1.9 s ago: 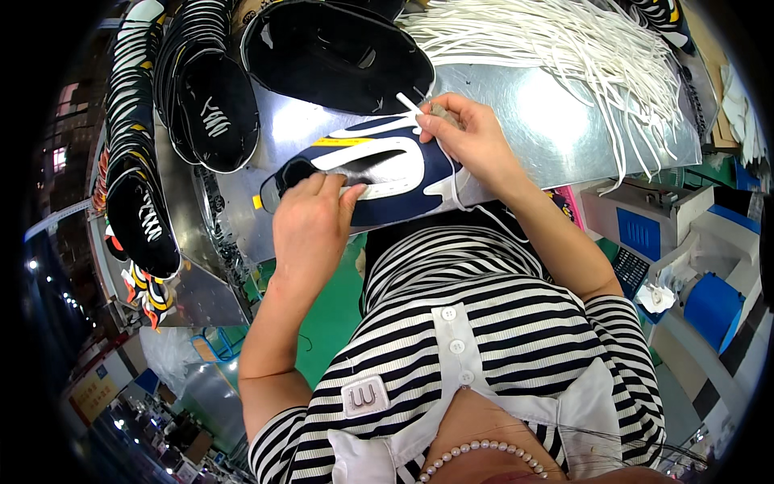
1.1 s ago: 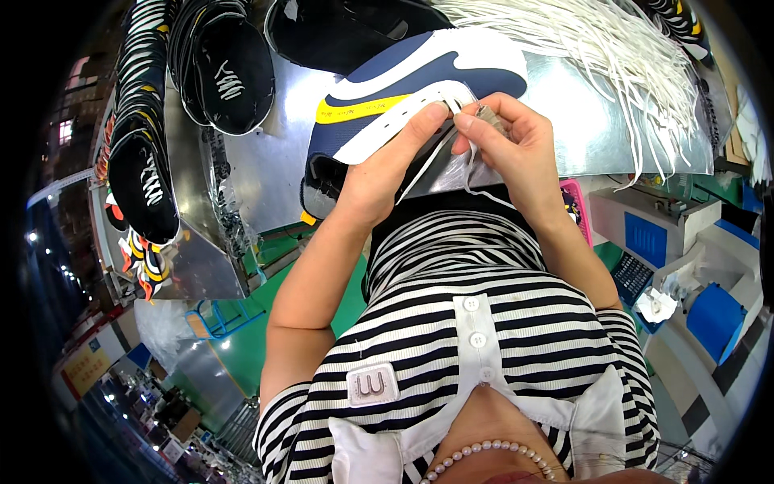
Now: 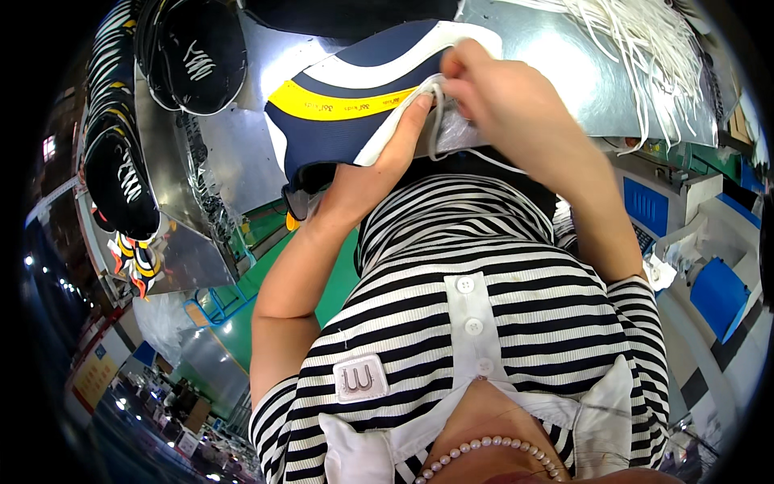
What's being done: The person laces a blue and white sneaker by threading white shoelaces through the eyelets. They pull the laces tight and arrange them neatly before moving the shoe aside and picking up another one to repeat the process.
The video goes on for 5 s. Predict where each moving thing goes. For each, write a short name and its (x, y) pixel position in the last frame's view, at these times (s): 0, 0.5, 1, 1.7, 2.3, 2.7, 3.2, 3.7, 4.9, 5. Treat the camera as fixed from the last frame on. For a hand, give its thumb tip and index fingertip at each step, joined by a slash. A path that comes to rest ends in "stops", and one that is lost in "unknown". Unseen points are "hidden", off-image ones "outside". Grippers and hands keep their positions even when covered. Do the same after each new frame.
navy and white sneaker upper: (375, 99) (395, 63) (406, 52) (399, 91) (418, 87) (421, 87) (407, 80) (384, 91) (454, 77) (469, 75)
white shoelace: (437, 121) (468, 106) (468, 60) (457, 103) (479, 81) (471, 67) (476, 108) (439, 129) (467, 98) (464, 88)
lacing hook tool: (504, 47) (526, 20) (517, 102) (502, 66) (490, 93) (484, 108) (553, 125) (532, 61) (566, 62) (591, 63)
left hand: (422, 105)/(426, 97) (420, 105)/(414, 88) (420, 90)/(407, 71) (413, 109)/(405, 84) (450, 88)/(427, 86) (446, 101)/(437, 89) (419, 128)/(443, 113) (437, 109)/(431, 118) (391, 99)/(393, 87) (404, 40)/(405, 30)
right hand: (456, 84)/(459, 66) (494, 22)/(499, 16) (486, 118)/(489, 122) (473, 75)/(470, 64) (498, 94)/(498, 91) (478, 108)/(488, 110) (528, 119)/(531, 103) (482, 66)/(507, 36) (543, 53)/(559, 38) (560, 49)/(569, 38)

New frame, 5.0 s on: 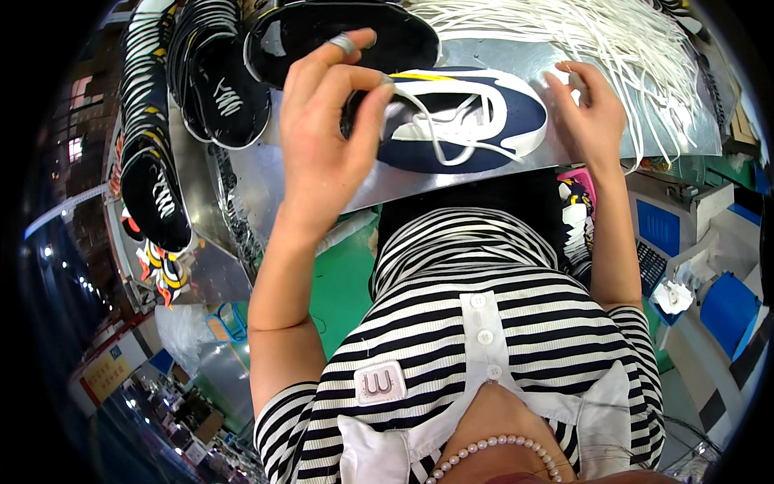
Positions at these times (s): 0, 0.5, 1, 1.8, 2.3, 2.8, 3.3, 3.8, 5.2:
navy and white sneaker upper: (445, 119) (432, 113) (443, 123) (447, 120) (449, 121) (451, 113) (462, 113) (457, 109) (463, 113)
white shoelace: (441, 131) (475, 122) (487, 139) (485, 135) (488, 131) (492, 101) stops
lacing hook tool: (576, 87) (512, 95) (497, 106) (488, 111) hidden hidden hidden hidden (502, 133)
left hand: (389, 93)/(388, 85) (426, 126)/(419, 105) (461, 101)/(456, 100) (457, 105)/(454, 100) (452, 100)/(450, 98) (469, 91)/(462, 77) (450, 118)/(446, 106) (471, 95)/(470, 95) (482, 140)/(476, 122)
right hand: (544, 78)/(555, 65) (481, 99)/(480, 89) (467, 109)/(485, 82) (489, 106)/(496, 108) (515, 103)/(519, 93) (501, 78)/(497, 58) (498, 68)/(499, 55) (495, 65)/(500, 55) (498, 133)/(506, 129)

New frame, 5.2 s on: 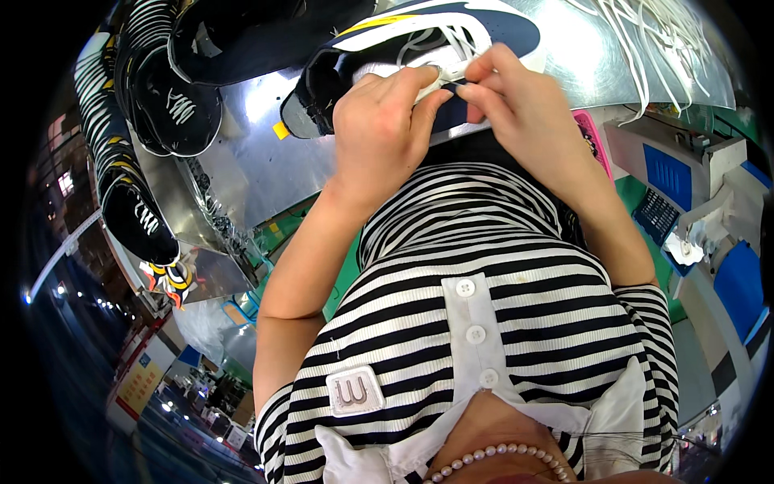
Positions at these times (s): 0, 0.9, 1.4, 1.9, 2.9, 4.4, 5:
navy and white sneaker upper: (411, 67) (410, 82) (393, 91) (392, 90) (408, 76) (402, 55) (407, 54)
white shoelace: (445, 51) (454, 67) (429, 84) (431, 87) (448, 64) (448, 45) (458, 36)
lacing hook tool: (466, 82) (451, 51) (441, 33) (428, 62) (539, 72) (514, 72) (500, 82)
left hand: (442, 94)/(429, 75) (436, 120)/(421, 99) (410, 73)/(371, 53) (408, 80)/(378, 49) (447, 146)/(417, 79) (426, 82)/(421, 53) (448, 80)/(420, 65)
right hand: (461, 83)/(472, 76) (480, 13)/(462, 4) (410, 49)/(409, 39) (436, 72)/(443, 53) (509, 67)/(517, 56) (473, 89)/(466, 75) (487, 46)/(497, 35)

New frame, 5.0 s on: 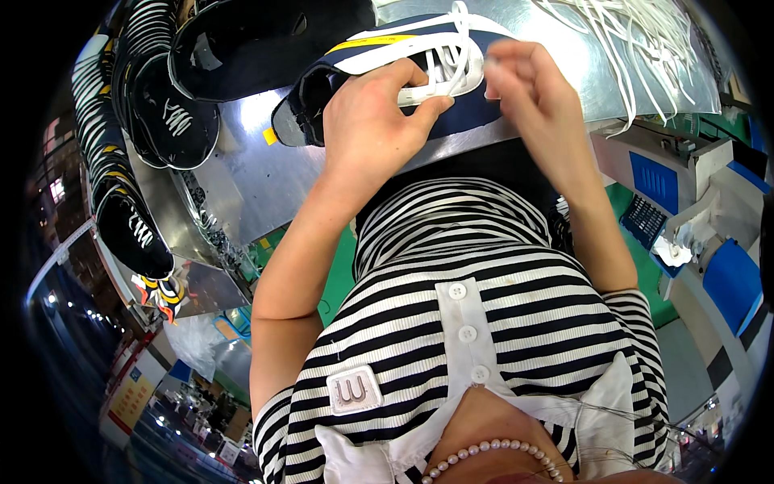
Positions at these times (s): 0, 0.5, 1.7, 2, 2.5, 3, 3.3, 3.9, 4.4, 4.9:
navy and white sneaker upper: (405, 75) (405, 75) (382, 107) (363, 125) (353, 121) (362, 124) (356, 129) (378, 117) (377, 96) (362, 113)
white shoelace: (455, 58) (452, 59) (369, 118) (336, 147) (322, 130) (372, 147) (381, 126) (383, 106) (391, 96) (366, 117)
lacing hook tool: (495, 104) (485, 110) (458, 68) (448, 55) (466, 64) (482, 73) (491, 79) (441, 112) (448, 154) (459, 122)
left hand: (444, 102)/(417, 86) (448, 110)/(422, 95) (423, 140)/(416, 123) (389, 105)/(339, 68) (408, 100)/(372, 74) (402, 106)/(378, 74) (392, 106)/(367, 71) (413, 110)/(391, 67) (388, 73)/(369, 48) (389, 133)/(377, 114)
right hand: (483, 69)/(492, 57) (472, 106)/(485, 103) unknown

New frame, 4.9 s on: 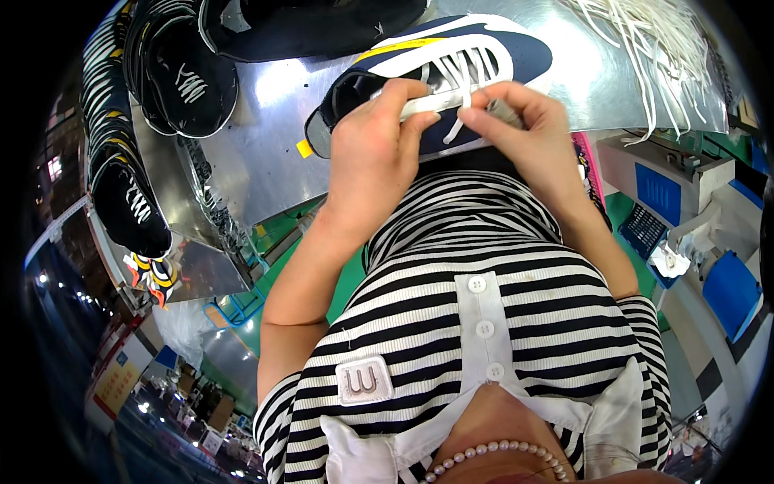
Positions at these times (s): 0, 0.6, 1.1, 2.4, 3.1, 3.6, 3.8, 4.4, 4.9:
navy and white sneaker upper: (429, 85) (430, 85) (432, 83) (434, 103) (422, 104) (187, 78) stops
white shoelace: (462, 82) (459, 74) (463, 79) (466, 91) (471, 82) (179, 87) stops
lacing hook tool: (504, 114) (512, 124) hidden (490, 72) (492, 42) (504, 55) (517, 42) outside hidden
navy and white sneaker upper: (308, 23) (308, 23) (308, 23) (308, 23) (308, 23) (185, 58) (208, 88) (215, 72) (343, 79)
left hand: (434, 114)/(425, 94) (450, 111)/(429, 92) (454, 120)/(449, 97) (409, 166)/(375, 143) (345, 151)/(378, 108) (181, 60)/(159, 59) (200, 56)/(184, 40) (189, 73)/(199, 67) (337, 116)/(369, 97)
right hand: (461, 113)/(466, 105) (489, 120)/(499, 112) (476, 107)/(484, 110) (469, 81)/(473, 69) (484, 53)/(475, 56) (489, 57)/(483, 53) (500, 48)/(497, 45) outside outside

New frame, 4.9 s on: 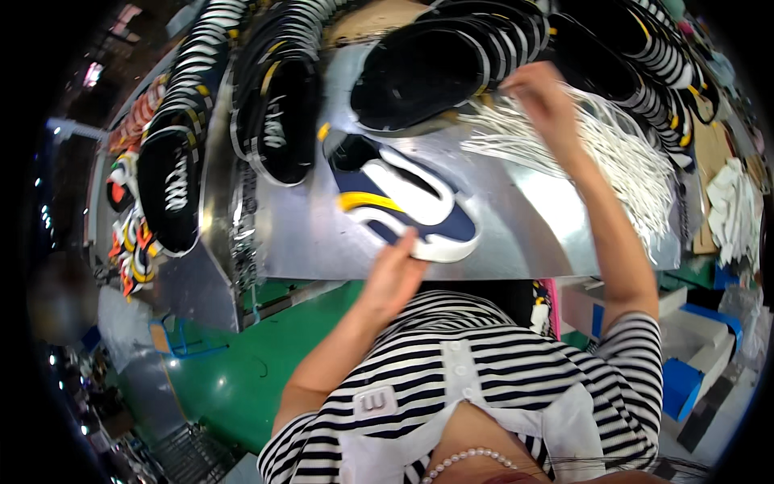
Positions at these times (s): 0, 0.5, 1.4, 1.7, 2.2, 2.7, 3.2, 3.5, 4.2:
lacing hook tool: hidden hidden (487, 188) (490, 207) (486, 216) (514, 200) (537, 187) (531, 202) (534, 257)
navy and white sneaker upper: (403, 197) (422, 194) (414, 184) (419, 199) (424, 203) (423, 216) (433, 191) (430, 193) (450, 202)
white shoelace: hidden hidden (471, 241) (477, 251) (473, 245) (461, 268) (471, 247) (477, 237) (513, 242)
left hand: (397, 226)/(420, 220) (409, 221)/(405, 203) (444, 180)/(455, 185) (461, 202)/(463, 200) (460, 202)/(468, 206) (468, 220)/(468, 196) (454, 193)/(448, 198) (447, 227)/(440, 212) (460, 233)/(453, 216)

